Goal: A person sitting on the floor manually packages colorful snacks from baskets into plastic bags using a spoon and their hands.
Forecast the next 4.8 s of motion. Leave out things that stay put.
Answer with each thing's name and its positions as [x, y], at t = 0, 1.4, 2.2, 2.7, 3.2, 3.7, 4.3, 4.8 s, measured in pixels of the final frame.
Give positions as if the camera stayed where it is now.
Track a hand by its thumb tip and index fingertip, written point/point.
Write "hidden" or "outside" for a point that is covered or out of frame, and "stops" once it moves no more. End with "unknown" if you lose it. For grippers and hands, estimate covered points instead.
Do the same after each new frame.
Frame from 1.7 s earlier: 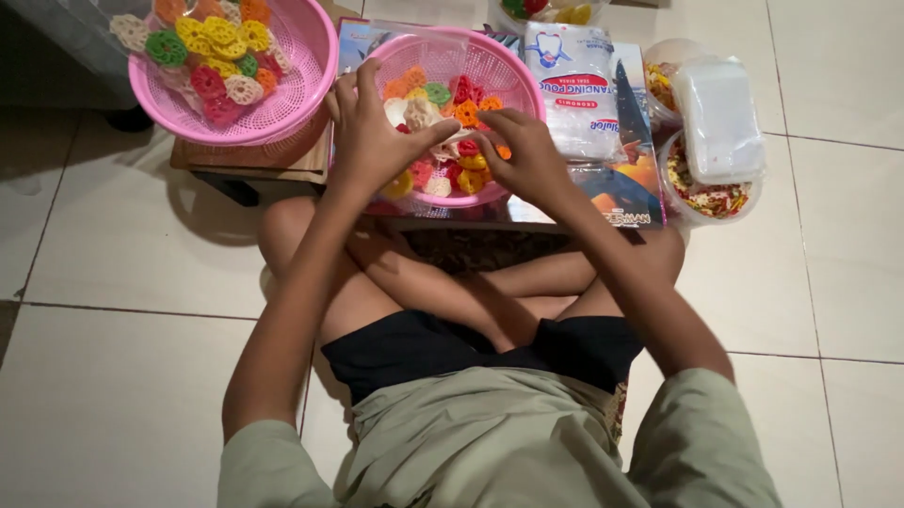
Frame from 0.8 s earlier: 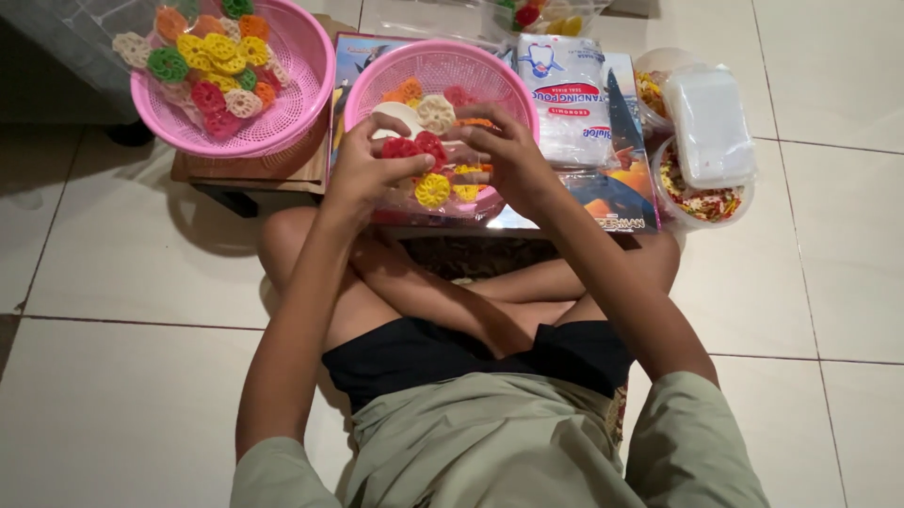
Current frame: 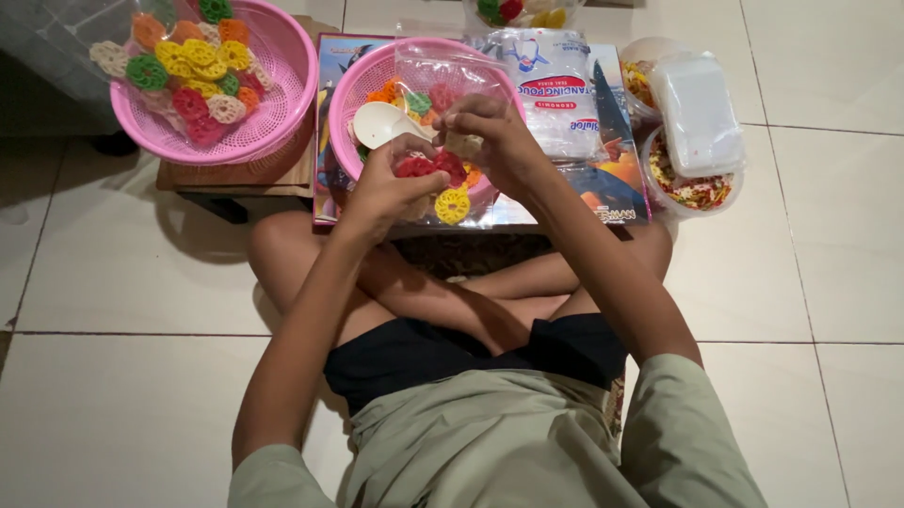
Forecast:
clear plastic pouch with a few colorful crackers: [445, 138] [451, 133] [460, 114] [468, 118] [473, 114] [468, 123] [453, 128] [445, 127]
left hand: [441, 181]/[432, 160] [447, 167]/[440, 145] [435, 150]/[434, 136] [446, 147]/[444, 130] [442, 141]/[440, 128] [442, 152]/[440, 139] [444, 141]/[431, 130] [447, 138]/[442, 127]
right hand: [451, 121]/[450, 120] [451, 113]/[451, 112] [465, 102]/[456, 99] [472, 81]/[458, 51] [481, 84]/[468, 86] [471, 107]/[498, 119] [469, 114]/[463, 108] [475, 129]/[479, 116]

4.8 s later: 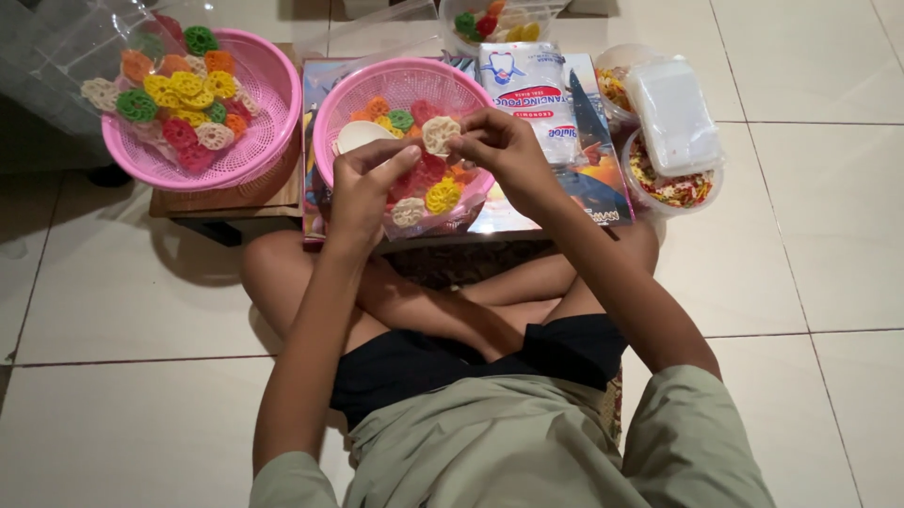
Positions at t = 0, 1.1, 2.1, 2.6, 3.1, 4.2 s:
left hand: [421, 152]/[417, 142] [448, 166]/[426, 136] [438, 166]/[437, 148] [433, 165]/[420, 129] [435, 167]/[416, 139] [433, 168]/[389, 123]
right hand: [448, 142]/[452, 129] [438, 205]/[437, 170] [447, 206]/[442, 181] [430, 189]/[429, 153] [423, 182]/[422, 145] [431, 183]/[445, 143]

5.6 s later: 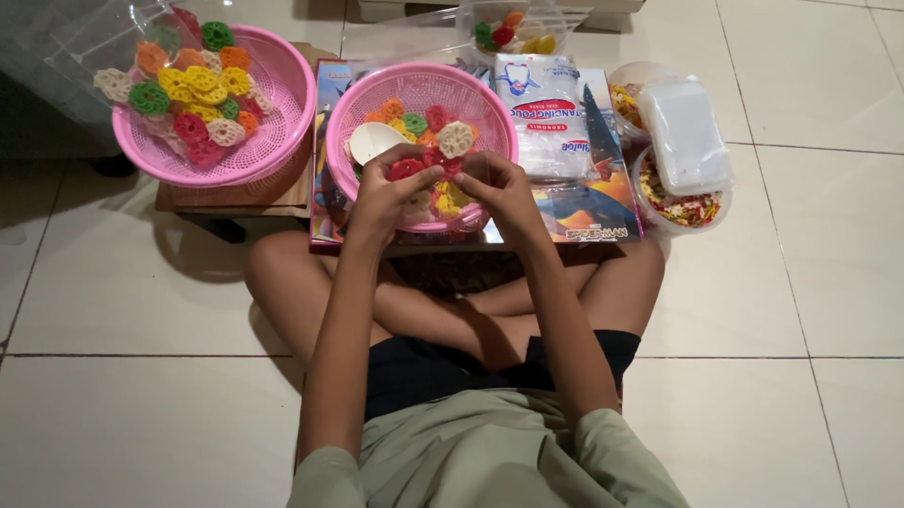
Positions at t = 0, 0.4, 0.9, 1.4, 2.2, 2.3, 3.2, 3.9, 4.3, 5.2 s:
clear plastic pouch with a few colorful crackers: [431, 141] [434, 149] [441, 149] [440, 147] [444, 154] [446, 157] [450, 161] [455, 160] [455, 156] [451, 144]
left hand: [446, 174]/[430, 154] [446, 174]/[440, 145] [448, 181]/[440, 154] [444, 171]/[433, 150] [460, 181]/[446, 159] [462, 184]/[450, 160] [468, 186]/[456, 167] [460, 167]/[456, 163] [449, 152]/[451, 156] [467, 189]/[448, 159]
right hand: [453, 180]/[458, 165] [465, 157]/[461, 146] [464, 143]/[463, 141] [478, 151]/[474, 149] [481, 168]/[484, 164] [483, 169]/[486, 166] [473, 176]/[473, 167] [469, 168]/[471, 161] [463, 168]/[467, 149] [471, 180]/[479, 152]

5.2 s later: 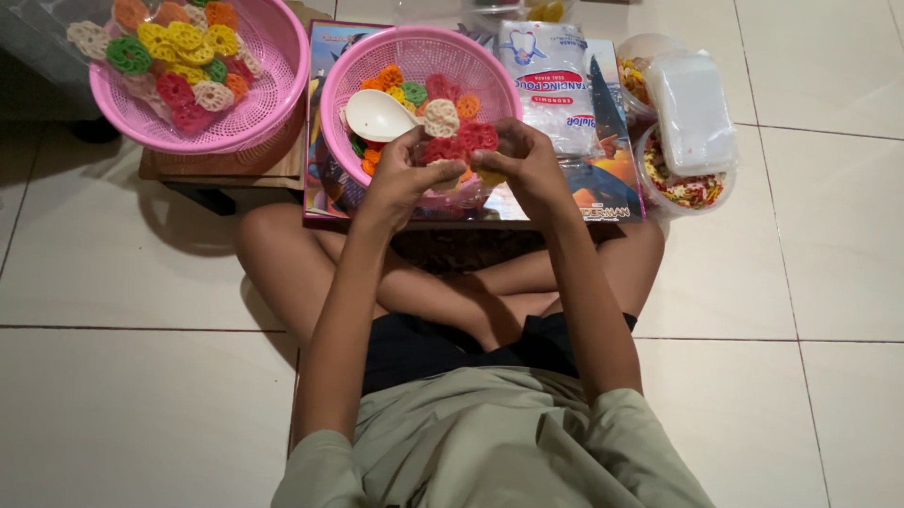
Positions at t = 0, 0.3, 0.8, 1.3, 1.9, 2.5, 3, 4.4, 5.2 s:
left hand: [467, 167]/[448, 136] [461, 157]/[405, 117] [453, 165]/[437, 127] [454, 144]/[452, 150] [459, 157]/[446, 141] [466, 151]/[442, 109] [457, 161]/[432, 131] [442, 150]/[426, 130] [418, 125]/[420, 129]
right hand: [472, 159]/[481, 129] [471, 155]/[476, 137] [476, 156]/[481, 134] [485, 150]/[487, 125] [482, 150]/[485, 124] [493, 160]/[491, 145] [481, 155]/[488, 137] [471, 137]/[473, 129] [464, 117]/[463, 111]

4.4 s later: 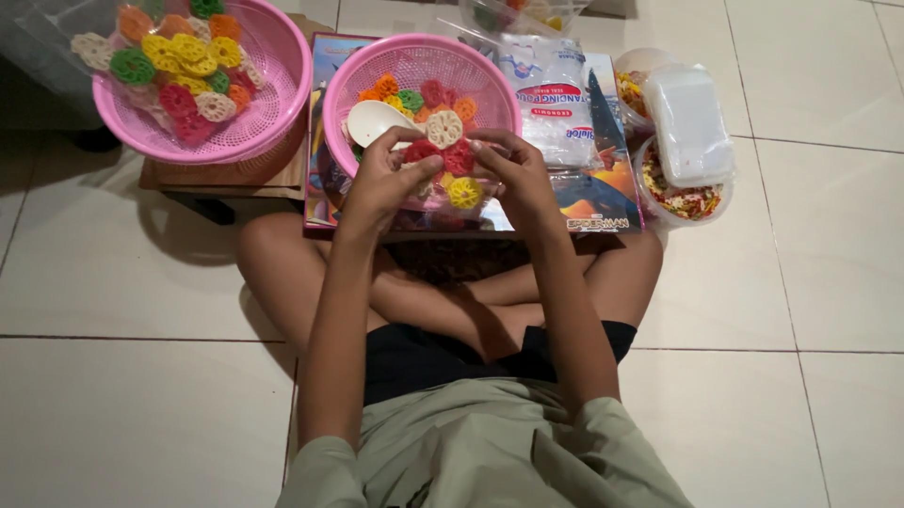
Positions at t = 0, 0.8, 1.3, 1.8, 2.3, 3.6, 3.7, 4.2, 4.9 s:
clear plastic pouch with a few colorful crackers: [452, 134] [460, 120] [465, 123] [472, 126] [473, 126] [468, 127] [470, 127] [476, 126] [459, 124]
left hand: [442, 158]/[426, 137] [419, 133]/[420, 137] [429, 146]/[412, 136] [442, 144]/[420, 136] [448, 146]/[422, 138] [403, 127]/[395, 130] [406, 131]/[397, 133] [414, 134]/[391, 139] [401, 120]/[386, 130]
right hand: [471, 146]/[473, 137] [465, 126]/[463, 120] [454, 142]/[460, 121] [451, 144]/[458, 134] [460, 140]/[464, 123] [476, 125]/[464, 122] [475, 127]/[466, 125] [471, 129]/[468, 130] [455, 130]/[450, 128]

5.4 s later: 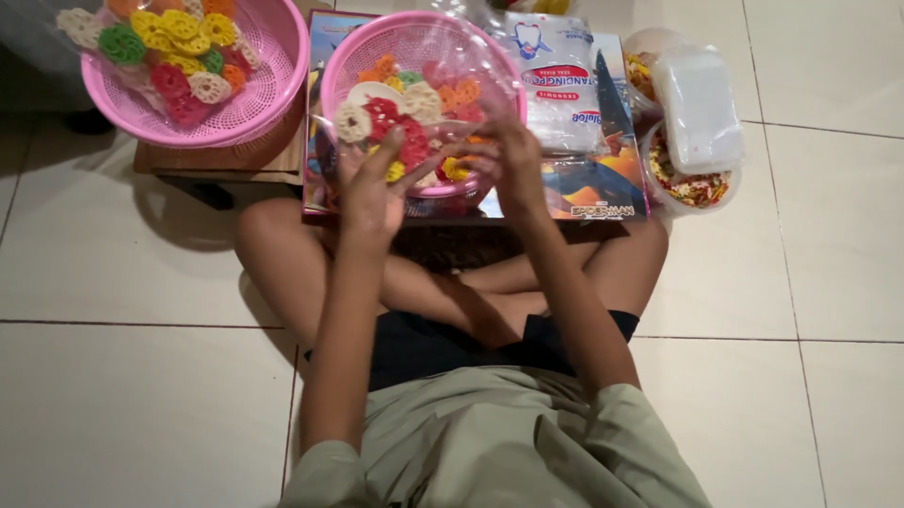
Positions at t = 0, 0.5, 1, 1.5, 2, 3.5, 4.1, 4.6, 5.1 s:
clear plastic pouch with a few colorful crackers: [410, 110] [318, 119] [310, 142] [309, 147] [310, 152] [308, 158] [313, 154] [331, 157] [343, 160]
white plastic spoon: [374, 99] [392, 114] [467, 116] [437, 133] [452, 130] [427, 130] [442, 129] [483, 87] [485, 95]
red round cracker: hidden hidden hidden hidden hidden [402, 147] [407, 138] [437, 99] [448, 110]
left hand: [395, 132]/[362, 117] [301, 145]/[269, 126] [288, 171]/[262, 142] [285, 177]/[246, 147] [286, 181]/[269, 158] [283, 187]/[265, 171] [288, 186]/[273, 166] [301, 190]/[288, 162] [311, 187]/[308, 171]
right hand: [499, 109]/[483, 114] [454, 133]/[450, 128] [527, 102]/[516, 91] [498, 133]/[484, 124] [517, 127]/[504, 117] [480, 131]/[471, 125] [507, 137]/[493, 123] [567, 91]/[550, 82] [575, 97]/[553, 88]

